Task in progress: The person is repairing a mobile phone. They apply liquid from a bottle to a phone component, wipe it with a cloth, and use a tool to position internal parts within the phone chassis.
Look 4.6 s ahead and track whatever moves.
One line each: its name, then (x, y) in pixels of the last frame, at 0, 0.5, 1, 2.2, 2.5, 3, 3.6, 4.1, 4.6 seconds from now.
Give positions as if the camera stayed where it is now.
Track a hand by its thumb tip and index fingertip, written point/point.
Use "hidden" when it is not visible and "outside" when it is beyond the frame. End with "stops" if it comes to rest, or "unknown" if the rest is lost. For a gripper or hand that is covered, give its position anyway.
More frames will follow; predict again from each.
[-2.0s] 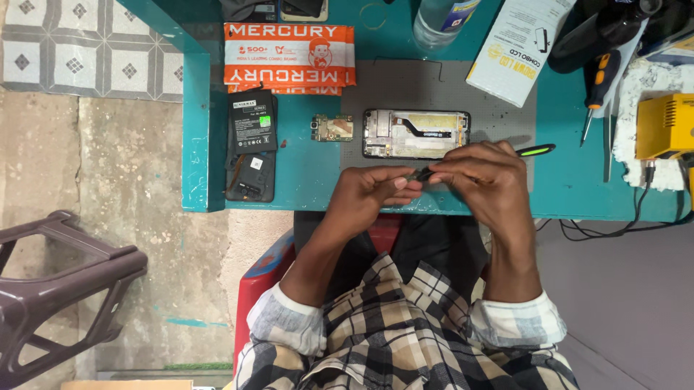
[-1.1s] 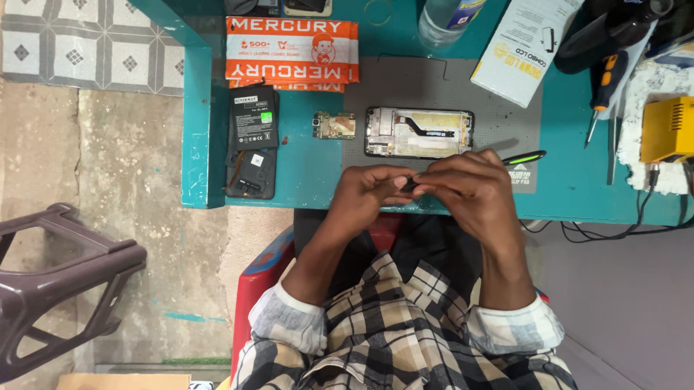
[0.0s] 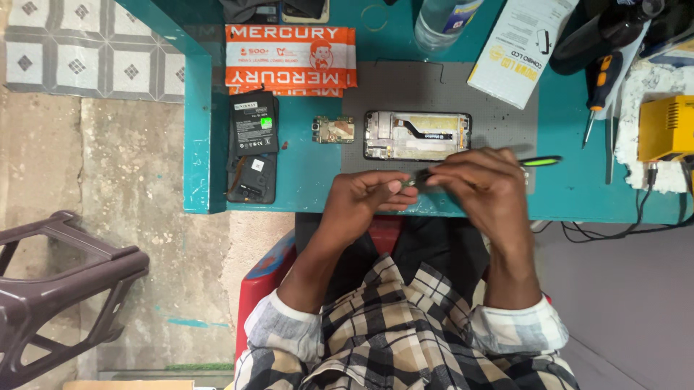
green and black toothbrush: (491, 168) (477, 161) (472, 162) (476, 163) (472, 162) (468, 163) (494, 164) (503, 149) (481, 181)
right hand: (435, 180)/(436, 170) (424, 182)/(422, 170) (415, 190)/(412, 181) (418, 191)/(416, 178) (414, 189)/(414, 180) (414, 188)/(411, 179) (440, 182)/(443, 167) (444, 167)/(443, 160) (445, 183)/(451, 154)

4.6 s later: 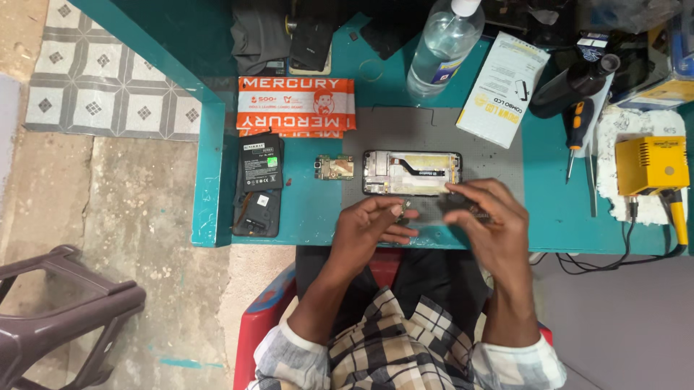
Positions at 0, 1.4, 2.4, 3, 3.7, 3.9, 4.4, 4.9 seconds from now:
green and black toothbrush: (477, 211) (476, 220) (475, 197) (470, 197) (477, 205) (468, 210) (465, 207) (479, 209)
small charging port board: (402, 209) (423, 202) (412, 198) (411, 199) (403, 191) (404, 198) (412, 201) (412, 198)
left hand: (397, 206)/(405, 202) (412, 211)/(416, 201) (402, 205)/(406, 194) (402, 202)/(404, 192) (390, 196)/(394, 188) (395, 202)/(399, 192) (397, 205)/(407, 199) (398, 210)/(404, 201)
right hand: (444, 213)/(449, 186) (446, 224)/(448, 201) (430, 209)/(428, 189) (434, 199)/(430, 186) (446, 199)/(450, 178) (438, 206)/(439, 185) (428, 209)/(425, 194) (448, 201)/(450, 183)

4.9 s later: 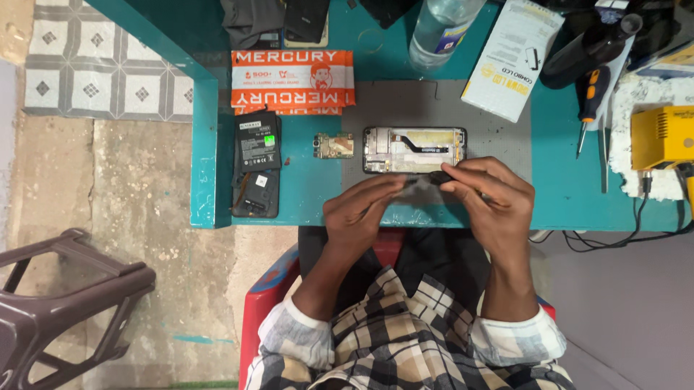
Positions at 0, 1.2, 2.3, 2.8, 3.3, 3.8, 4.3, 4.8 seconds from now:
green and black toothbrush: (477, 190) (472, 187) (531, 163) stops
small charging port board: (408, 180) (400, 170) (389, 167) (385, 169) (387, 171) (391, 182) (402, 181) (334, 157)
left hand: (394, 193)/(399, 183) (387, 170)/(394, 161) (378, 176)/(382, 160) (376, 175)/(380, 162) (376, 176)/(379, 163) (387, 185)/(392, 174) (383, 184)/(385, 169) (326, 165)/(324, 151)
right hand: (445, 182)/(446, 163) (431, 183)/(431, 164) (543, 133)/(551, 116) unknown

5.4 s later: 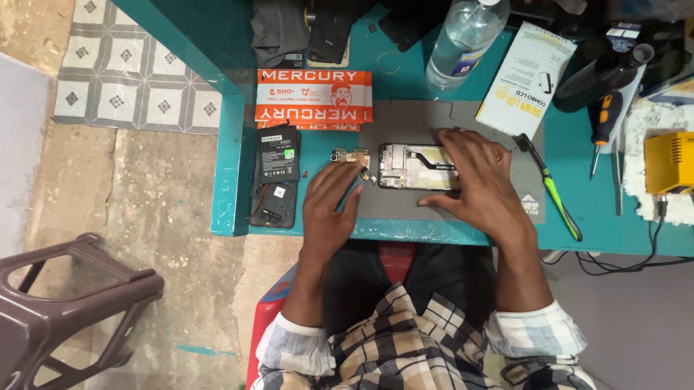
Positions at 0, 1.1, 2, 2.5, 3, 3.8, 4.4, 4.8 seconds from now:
phone motherboard: (351, 157) (347, 156) (362, 152) (374, 156) (376, 154) (395, 161) (410, 161) (406, 166)
left hand: (360, 186)/(356, 164) (350, 168)/(347, 145) (365, 153)/(357, 144) (374, 157)/(370, 148) (373, 155)/(369, 147) (400, 148)/(390, 150) (413, 148)/(401, 146) (410, 147)/(399, 145)
right hand: (420, 209)/(439, 135) (436, 205)/(454, 146) (436, 207)/(450, 156) (448, 176)/(453, 168) (428, 167)/(429, 158) (449, 165)/(444, 156) (445, 166)/(450, 148) (408, 190)/(409, 141)

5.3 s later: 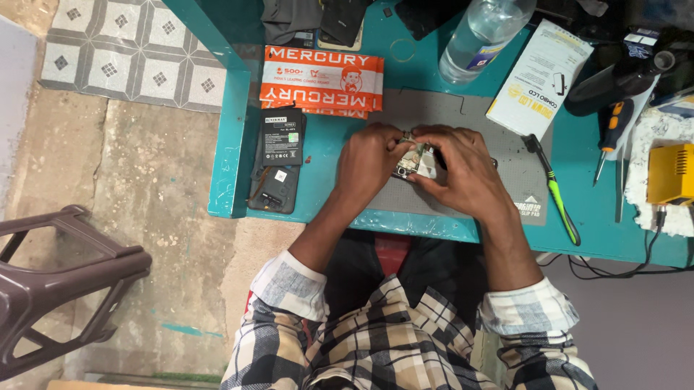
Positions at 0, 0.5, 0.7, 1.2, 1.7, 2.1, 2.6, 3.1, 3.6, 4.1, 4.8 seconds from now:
left hand: (412, 145)/(399, 138) (411, 148)/(402, 136) (399, 151)/(398, 138) (398, 166)/(404, 157) stops
right hand: (411, 182)/(419, 137) (409, 180)/(418, 133) (411, 179)/(418, 135) (408, 193)/(413, 151) (455, 160)/(446, 146) (437, 168)/(430, 152) (433, 164)/(432, 147) (435, 162)/(426, 147) (436, 161)/(427, 147) (433, 161)/(428, 146) (439, 163)/(426, 146)

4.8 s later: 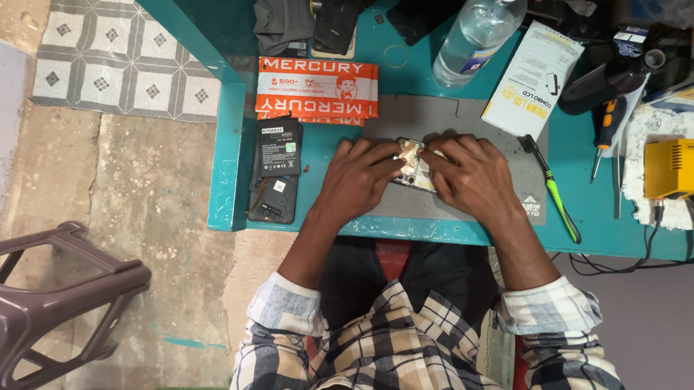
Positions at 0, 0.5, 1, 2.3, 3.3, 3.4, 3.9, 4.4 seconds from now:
orange flex ribbon cable: (258, 196) (258, 196) (258, 196) (256, 184) (262, 178) (257, 179) (395, 183) (447, 201)
left hand: (395, 174)/(402, 160) (395, 174)/(403, 164) (399, 174)/(405, 156) (259, 185)/(254, 186) (246, 186)/(236, 193) (242, 189)/(233, 196) (376, 193)/(374, 182) (430, 210)/(436, 194)
right hand: (436, 168)/(422, 152) (430, 169)/(423, 155) (434, 171)/(422, 157) (502, 130)/(498, 120) (544, 122)/(542, 110) (544, 121)/(542, 110) (508, 139)/(508, 123) (451, 226)/(460, 191)

